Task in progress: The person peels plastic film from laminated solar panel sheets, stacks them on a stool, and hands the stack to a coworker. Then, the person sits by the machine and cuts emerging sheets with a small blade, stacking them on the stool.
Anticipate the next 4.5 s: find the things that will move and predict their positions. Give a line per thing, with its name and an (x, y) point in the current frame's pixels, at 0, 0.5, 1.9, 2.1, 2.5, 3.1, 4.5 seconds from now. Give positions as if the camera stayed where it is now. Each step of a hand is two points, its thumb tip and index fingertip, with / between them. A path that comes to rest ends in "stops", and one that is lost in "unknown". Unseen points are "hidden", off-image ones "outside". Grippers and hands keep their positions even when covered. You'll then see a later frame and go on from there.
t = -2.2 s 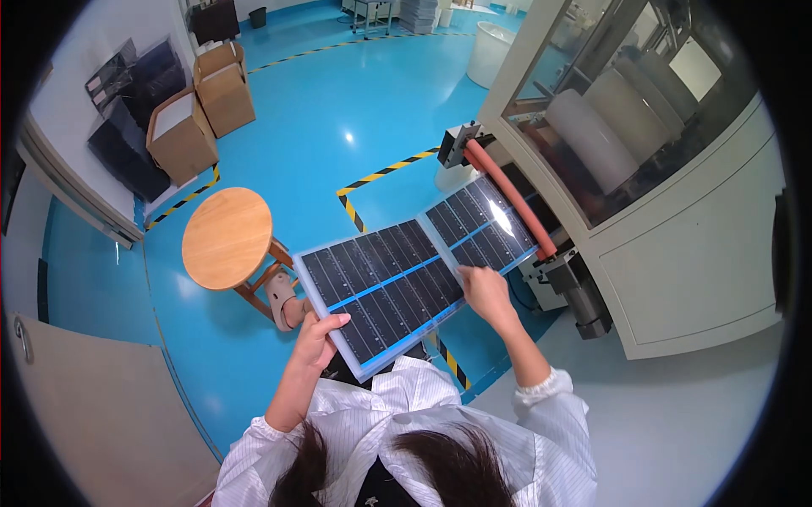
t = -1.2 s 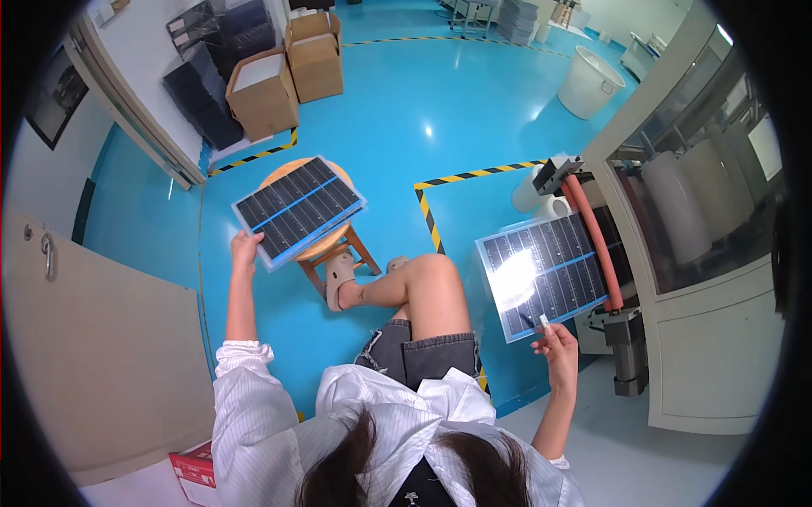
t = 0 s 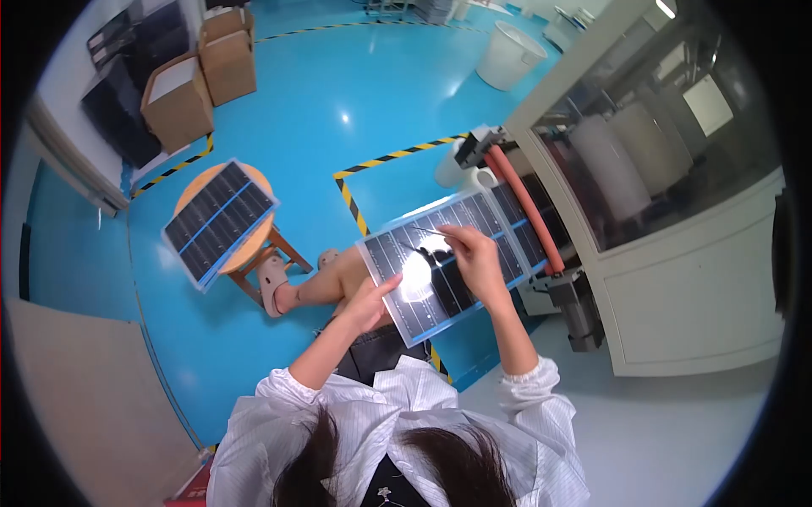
small blade with white handle: (434, 232) (391, 222) (439, 240) (460, 302) (455, 203) (375, 171) (504, 193)
laminated solar panel sheet: (438, 265) (414, 277) (389, 310) (382, 309) (402, 281) (380, 283) hidden
laminated solar panel sheet: (518, 228) (518, 228) (518, 228) (518, 228) (518, 228) (518, 228) (405, 300)
left hand: (397, 276)/(405, 270) (380, 288)/(385, 284) (343, 319)/(342, 295) (334, 323)/(332, 299) (379, 285)/(385, 274) (387, 291)/(395, 276) (367, 309)/(368, 293)
right hand: (450, 242)/(445, 232) (412, 229)/(402, 220) (449, 253)/(443, 241) (472, 319)/(464, 311) (469, 218)/(465, 223) (399, 167)/(401, 170) (505, 202)/(503, 194)

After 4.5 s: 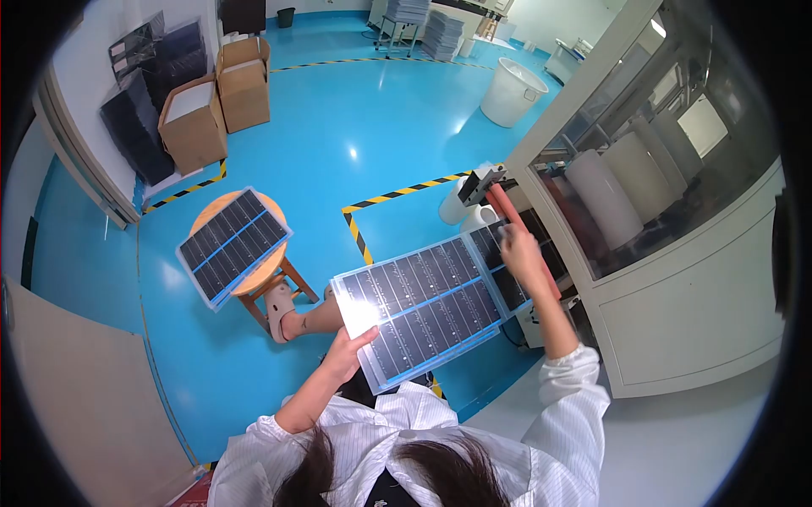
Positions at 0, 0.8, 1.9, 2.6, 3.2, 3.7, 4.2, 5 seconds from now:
small blade with white handle: (502, 229) (448, 260) (464, 245) (463, 230) (488, 236) (475, 244) (456, 255) (488, 256)
laminated solar panel sheet: (421, 308) (422, 322) (422, 348) hidden hidden hidden hidden hidden
laminated solar panel sheet: (502, 269) (502, 269) (502, 269) (446, 297) (433, 298) (414, 306) (410, 313) (421, 323)
left hand: (377, 331)/(379, 318) (364, 341)/(364, 323) (392, 354)/(398, 333) (401, 326)/(405, 312) (402, 318)/(404, 307) (385, 327)/(386, 310) (376, 334)/(376, 317) (399, 330)/(403, 316)
right hand: (504, 237)/(502, 230) (457, 276)/(451, 264) (479, 254)/(475, 245) (477, 238)/(470, 231) (494, 247)/(494, 236) (479, 256)/(478, 246) (465, 267)/(461, 260) (503, 265)/(497, 256)

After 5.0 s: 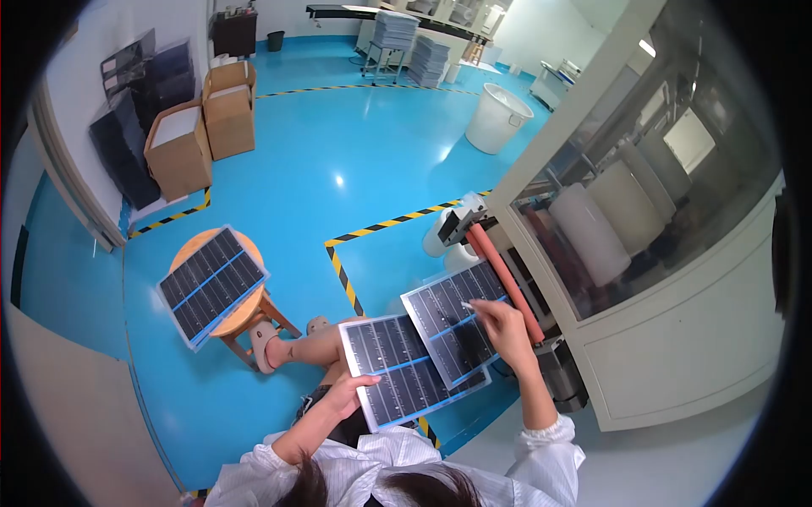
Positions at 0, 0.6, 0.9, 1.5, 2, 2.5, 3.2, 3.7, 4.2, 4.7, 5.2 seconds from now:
small blade with white handle: (466, 305) (418, 283) (458, 272) (460, 277) (462, 281) (444, 289) (472, 409) (487, 381) (473, 367) (469, 378) (389, 297)
laminated solar panel sheet: (400, 370) (385, 367) (373, 363) hidden hidden hidden hidden hidden hidden hidden hidden
laminated solar panel sheet: (459, 321) (459, 321) (438, 334) (421, 344) (408, 352) (396, 358) (345, 371) (213, 280) (212, 284) stops
laminated solar panel sheet: hidden hidden hidden hidden (494, 341) (494, 341) (494, 341) (494, 341) (494, 341) (494, 341) (393, 405)
left hand: (376, 380)/(381, 364) (394, 377)/(398, 364) (390, 374)/(395, 360) (385, 373)/(389, 360) (373, 372)/(376, 353) (360, 378)/(364, 360) (293, 397)/(298, 377) (180, 298)/(186, 291) (184, 314)/(157, 308) (375, 341)/(388, 333) (392, 355)/(396, 350)
right hand: (481, 315)/(476, 305) (438, 286)/(426, 282) (471, 275)/(460, 272) (477, 270)/(467, 265) (470, 294)/(469, 281) (453, 302)/(449, 292) (488, 413)/(479, 404) (495, 384)/(489, 385) (483, 373)/(474, 372) (476, 383)/(467, 383) (414, 306)/(403, 296)

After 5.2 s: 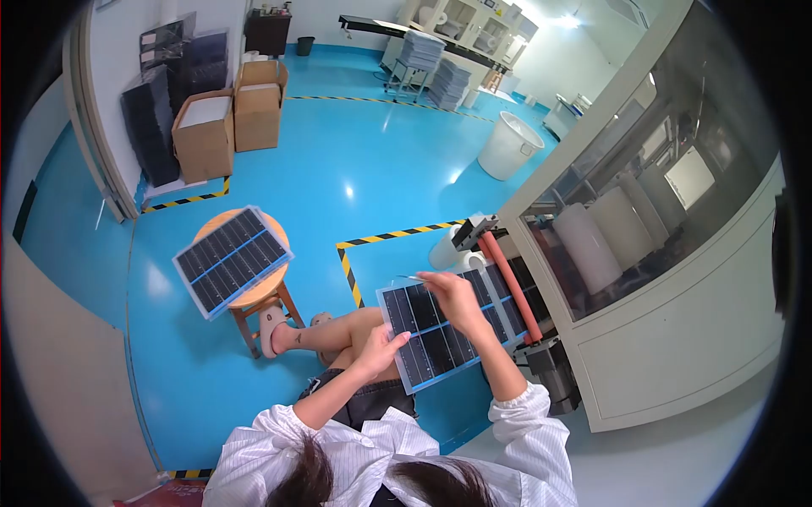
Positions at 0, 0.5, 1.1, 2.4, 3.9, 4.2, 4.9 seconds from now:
small blade with white handle: (412, 278) (429, 277) (463, 280) (490, 342) hidden (478, 277) (451, 282)
laminated solar panel sheet: (438, 327) (425, 321) (436, 297) (458, 337) hidden hidden hidden
laminated solar panel sheet: (511, 300) (511, 300) (511, 300) (511, 300) (459, 310) (460, 312) (480, 327)
left hand: (407, 332)/(411, 329) (389, 341)/(393, 337) (374, 345)/(375, 334) (394, 353)/(398, 343) (409, 335)/(411, 326) (401, 334)/(400, 323) (388, 344)/(384, 327)
right hand: (433, 287)/(425, 277) (452, 283)/(442, 276) (471, 291)/(468, 281) (507, 352)/(498, 339) (500, 274)/(500, 269) (483, 284)/(483, 277) (458, 290)/(456, 283)

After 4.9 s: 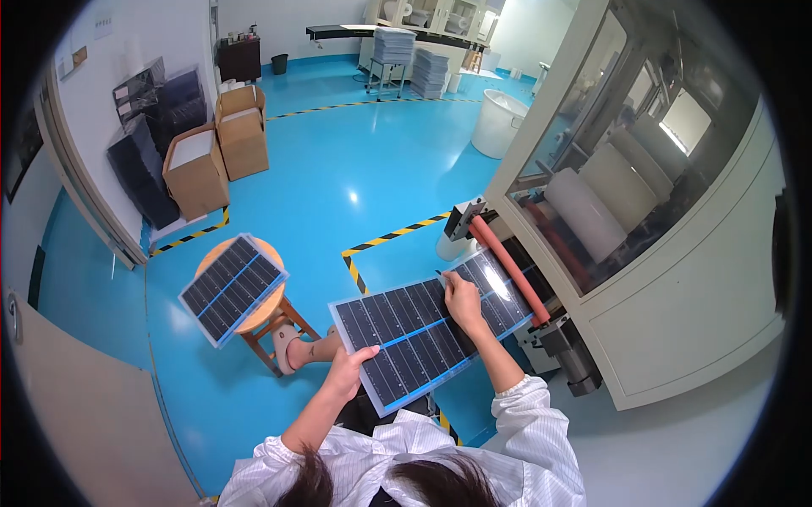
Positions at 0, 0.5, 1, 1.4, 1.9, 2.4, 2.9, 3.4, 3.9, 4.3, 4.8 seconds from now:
small blade with white handle: (441, 276) (448, 316) (466, 343) (484, 369) (396, 284) (419, 278) (440, 272) (458, 267) (454, 303) (488, 390) (479, 366)
laminated solar panel sheet: (405, 338) (403, 338) (398, 345) (369, 356) (341, 375) (328, 362) hidden hidden hidden hidden hidden
laminated solar panel sheet: (495, 292) (495, 292) (495, 292) (495, 292) (495, 292) (495, 292) (402, 334) (402, 336) (390, 340) (331, 331) (239, 286)
left hand: (376, 350)/(373, 334) (360, 358)/(360, 345) (342, 368)/(346, 355) (363, 364)/(368, 349) (383, 370)/(385, 352) (374, 364)/(377, 348) (372, 353)/(375, 339) (377, 344)/(378, 333) (363, 352)/(361, 337) (283, 338)/(285, 328) (213, 312)/(192, 308)
right hand: (450, 283)/(447, 276) (456, 324)/(452, 318) (496, 399)/(486, 394) (503, 371)/(490, 363) (411, 282)/(406, 278) (464, 266)/(459, 263) (475, 258)/(469, 255) (463, 271)/(463, 265) (462, 308)/(462, 310) (496, 391)/(494, 391) (488, 368)/(485, 368)

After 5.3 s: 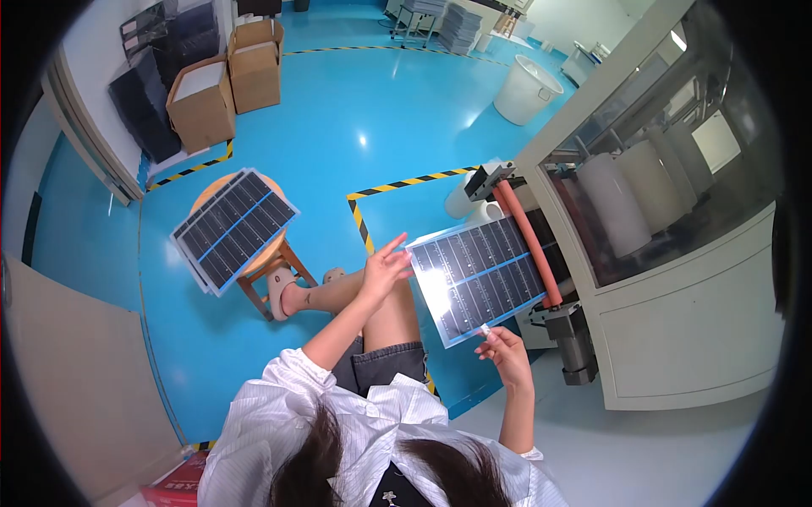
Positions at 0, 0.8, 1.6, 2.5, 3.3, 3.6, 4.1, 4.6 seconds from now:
small blade with white handle: (486, 331) (385, 252) (510, 216) (452, 245) (492, 339) (489, 250) (453, 229) (467, 241)
laminated solar panel sheet: (480, 275) (457, 281) (425, 296) (402, 309) (396, 324) (418, 342) (402, 324) (388, 323)
laminated solar panel sheet: hidden hidden (504, 274) (504, 274) (504, 274) (504, 274) (504, 274) (449, 299)
left hand: (408, 257)/(405, 238) (378, 264)/(373, 234) (346, 270)/(338, 242) (366, 314)/(364, 292) (366, 323)/(370, 310) (396, 335)/(401, 321) (405, 319)/(408, 304) (402, 311)/(406, 300)
right hand: (490, 334)/(484, 337) (403, 256)/(398, 247) (515, 225)/(512, 220) (460, 257)/(457, 248) (511, 353)/(498, 339) (502, 265)/(491, 250) (467, 233)/(457, 229) (509, 223)/(500, 218)

